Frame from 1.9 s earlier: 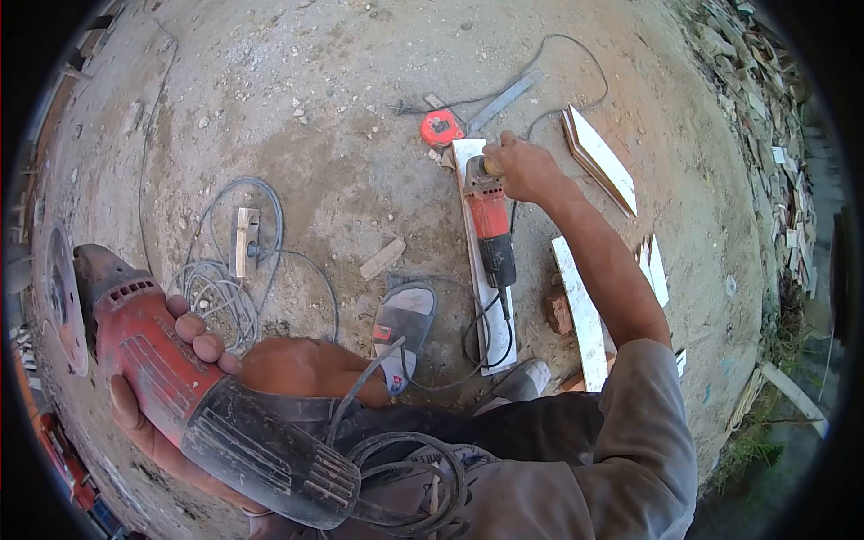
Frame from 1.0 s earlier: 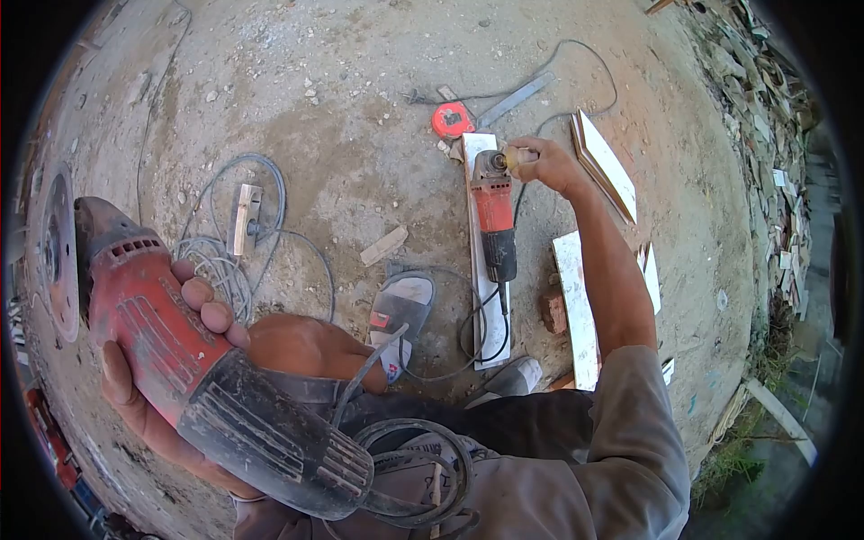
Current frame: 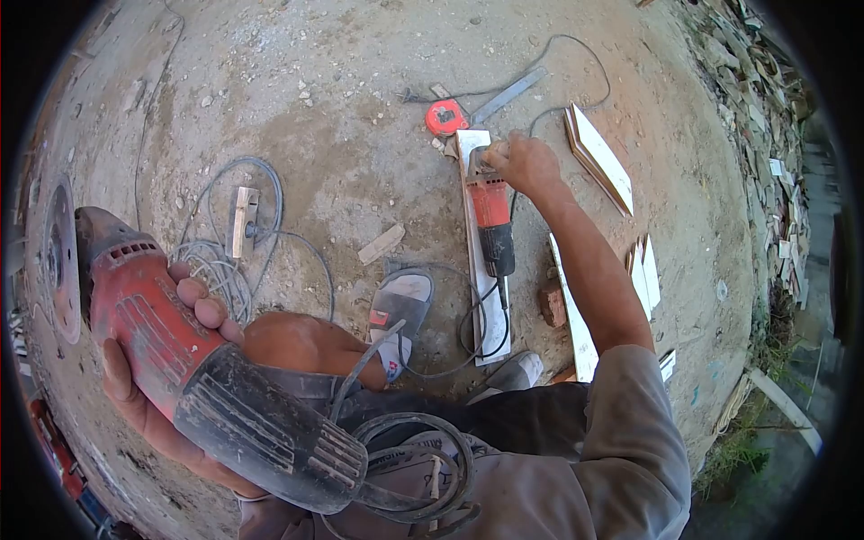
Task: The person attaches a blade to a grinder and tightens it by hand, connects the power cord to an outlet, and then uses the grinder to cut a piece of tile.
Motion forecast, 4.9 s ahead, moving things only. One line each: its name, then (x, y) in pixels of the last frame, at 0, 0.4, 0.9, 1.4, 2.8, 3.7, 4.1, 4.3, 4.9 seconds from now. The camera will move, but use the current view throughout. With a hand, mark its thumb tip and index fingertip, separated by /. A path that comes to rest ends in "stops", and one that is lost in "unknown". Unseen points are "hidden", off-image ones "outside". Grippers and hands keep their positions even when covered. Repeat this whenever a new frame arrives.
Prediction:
right hand: (487, 156)/(514, 148) (500, 165)/(509, 144) (493, 160)/(509, 142) (494, 163)/(502, 138) (492, 154)/(510, 141) (496, 173)/(508, 140) (489, 164)/(502, 133) (497, 162)/(519, 138) (486, 167)/(504, 124)

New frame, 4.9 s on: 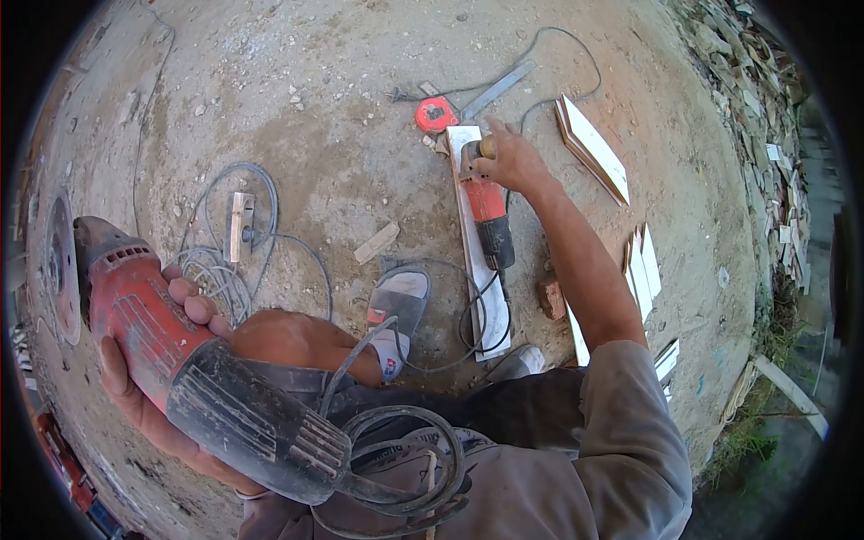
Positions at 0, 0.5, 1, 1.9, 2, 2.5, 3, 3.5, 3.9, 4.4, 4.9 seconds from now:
red and black angle grinder with cutting disc: (186, 371) (184, 373) (183, 370) (180, 369) (179, 370) (180, 369) (176, 369) (189, 378) (207, 324) (161, 295) (192, 297)
orange angle grinder with brass bit: (487, 208) (487, 208) (487, 208) (487, 208) (487, 208) (487, 208) (490, 193) (500, 194) (498, 116) (427, 42) (439, 46)
grey grinder power cord with plug: (405, 456) (404, 458) (403, 461) (393, 467) (393, 467) (397, 466) (398, 461) (414, 473) (426, 410) (349, 275) (397, 267)
left hand: (102, 343)/(165, 265) (103, 341)/(163, 265) (103, 336)/(161, 264) (101, 339)/(157, 266) (98, 342)/(155, 266) (100, 341)/(156, 267) (97, 340)/(147, 272) (101, 345)/(145, 277) (123, 271)/(195, 221) (107, 278)/(151, 259) (134, 257)/(173, 238)
right hand: (476, 161)/(493, 117) (476, 157)/(494, 122) (478, 160)/(502, 129) (481, 153)/(508, 132) (476, 151)/(500, 123) (478, 145)/(509, 133) (467, 211)/(507, 177) (492, 228)/(516, 210) (501, 150)/(519, 125) (432, 66)/(449, 40) (459, 86)/(473, 53)

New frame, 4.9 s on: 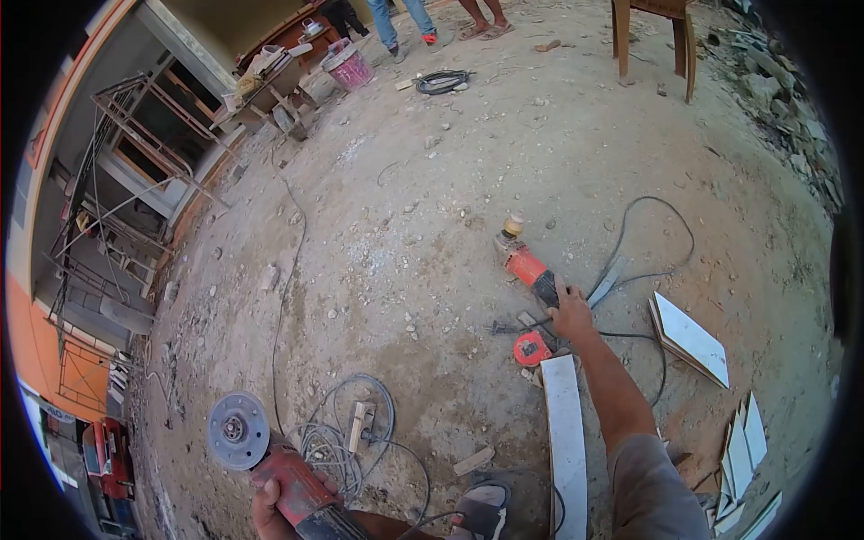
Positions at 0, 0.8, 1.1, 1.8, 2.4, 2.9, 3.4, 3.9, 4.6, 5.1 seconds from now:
red and black angle grinder with cutting disc: (300, 502) outside outside outside hidden hidden hidden hidden hidden hidden
grey grinder power cord with plug: (439, 516) outside outside outside outside outside (599, 509) (325, 464) outside outside
left hand: (267, 479)/(294, 463) (271, 527)/(304, 501) outside/(300, 519) outside/(255, 538) unknown
right hand: (550, 313)/(560, 274) (592, 383)/(602, 367) (595, 396)/(595, 390) (496, 535)/(516, 490) unknown

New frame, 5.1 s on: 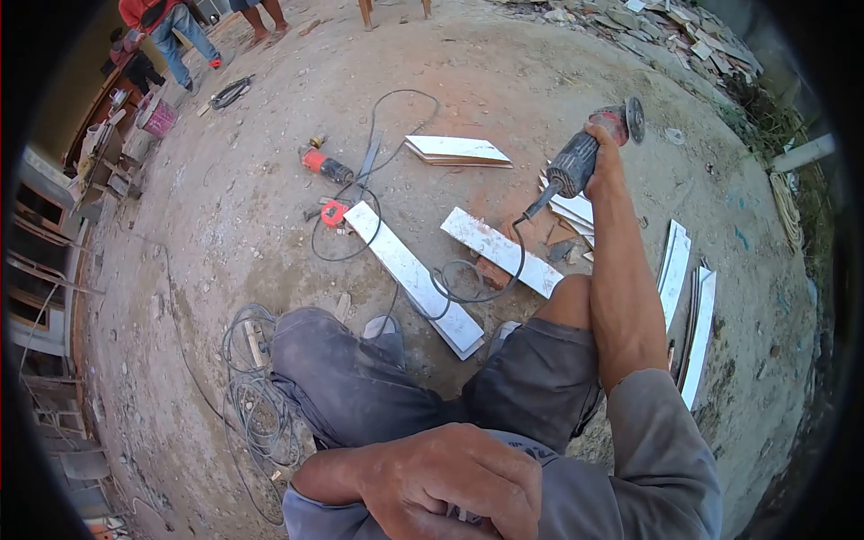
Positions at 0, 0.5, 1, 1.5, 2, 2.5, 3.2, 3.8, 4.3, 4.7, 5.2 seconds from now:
red and black angle grinder with cutting disc: (589, 148) (566, 151) (554, 145) (566, 151) (564, 155) (541, 145) (548, 145) (550, 143) (465, 143) (360, 142) (364, 123)
beige extension socket block: (255, 343) (255, 343) (255, 343) (255, 343) (257, 345) (281, 338) (277, 358) stops
grey grinder power cord with plug: (459, 281) (459, 281) (459, 281) (328, 360) (330, 356) (330, 356) (330, 356) (331, 302) (263, 246) (341, 169) (306, 182)
left hand: outside (428, 356)/(389, 348) outside/(340, 530) (287, 341)/(291, 344) (275, 374)/(255, 378) (272, 358)/(278, 358) (282, 341)/(297, 345) (325, 307)/(333, 310) (267, 256)/(288, 263) (350, 189)/(350, 207) (316, 209)/(356, 205)
right hand: (585, 124)/(583, 133) (556, 122)/(558, 132) (546, 119)/(543, 128) (557, 122)/(553, 137) (555, 123)/(553, 141) (534, 119)/(535, 130) (540, 114)/(535, 131) (543, 116)/(540, 130) (455, 108)/(458, 128) (344, 125)/(344, 141) (366, 105)/(339, 124)

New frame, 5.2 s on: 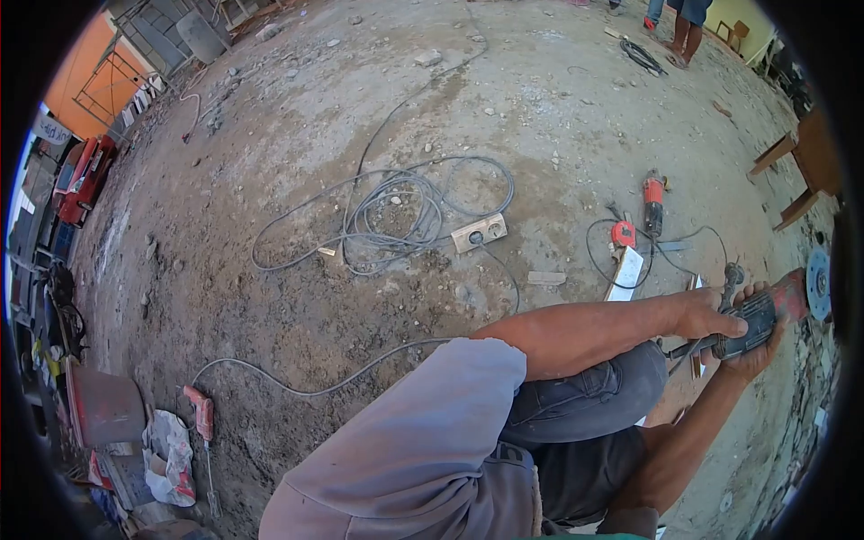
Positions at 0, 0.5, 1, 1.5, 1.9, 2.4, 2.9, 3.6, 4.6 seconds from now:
red and black angle grinder with cutting disc: (767, 313) (770, 361) (765, 377) (763, 373) (762, 386) (762, 389) (759, 396) (750, 388) (741, 369)
grey grinder power cord with plug: (732, 279) (500, 232) (480, 237) (451, 192) (428, 206) (480, 193) (486, 221) (476, 213) (477, 216)
left hand: (743, 327)/(727, 336) (513, 229)/(521, 238) (494, 239)/(499, 251) (453, 204)/(440, 203) (432, 213)/(422, 203) (493, 194)/(476, 192) (495, 222)/(481, 221) (486, 203)/(472, 202) (496, 210)/(479, 205)
right hand: (780, 315)/(762, 287) (778, 359)/(766, 338) (775, 376)/(764, 356) (774, 373)/(764, 352) (777, 384)/(770, 366) (775, 386)/(766, 369) (772, 391)/(765, 375) (767, 379)/(756, 368) (757, 356)/(746, 349)

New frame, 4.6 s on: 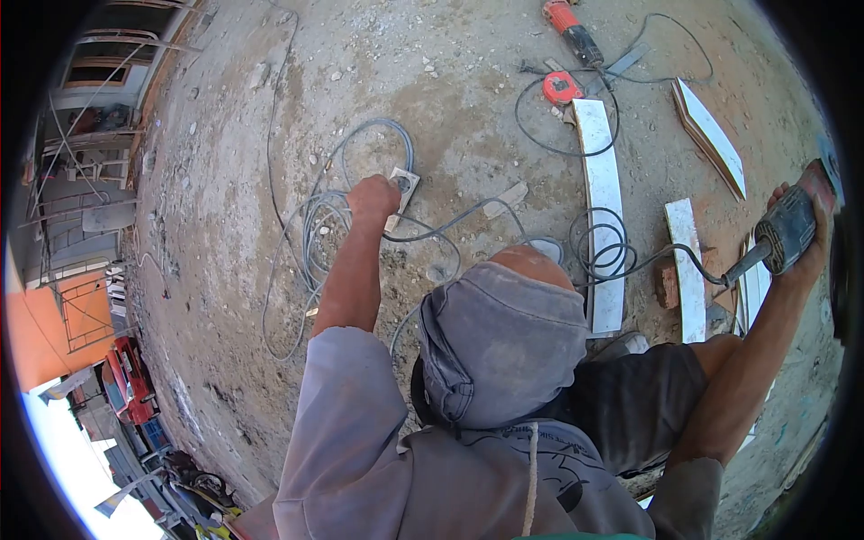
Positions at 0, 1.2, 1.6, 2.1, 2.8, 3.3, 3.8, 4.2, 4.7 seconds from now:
red and black angle grinder with cutting disc: (794, 220) (792, 222) (792, 224) (786, 176) (750, 150) (756, 161) (753, 152) (806, 220) (828, 305)
grey grinder power cord with plug: (394, 189) (394, 190) (390, 190) (417, 214) (440, 212) (432, 210) (426, 200) (367, 177) (569, 264)
left hand: (396, 183)/(380, 188) (397, 188)/(382, 192) (390, 185)/(379, 187) (388, 188)/(383, 187) (405, 192)/(402, 191) (396, 191)/(392, 189) (393, 185)/(387, 184) (336, 188)/(336, 189) (330, 131)/(344, 139)
right hand: (810, 200)/(790, 184) (810, 202)/(792, 184) (809, 202)/(792, 186) (801, 164)/(784, 163) (766, 131)/(744, 138) (771, 139)/(753, 144) (764, 131)/(743, 137) (825, 205)/(805, 203) unknown

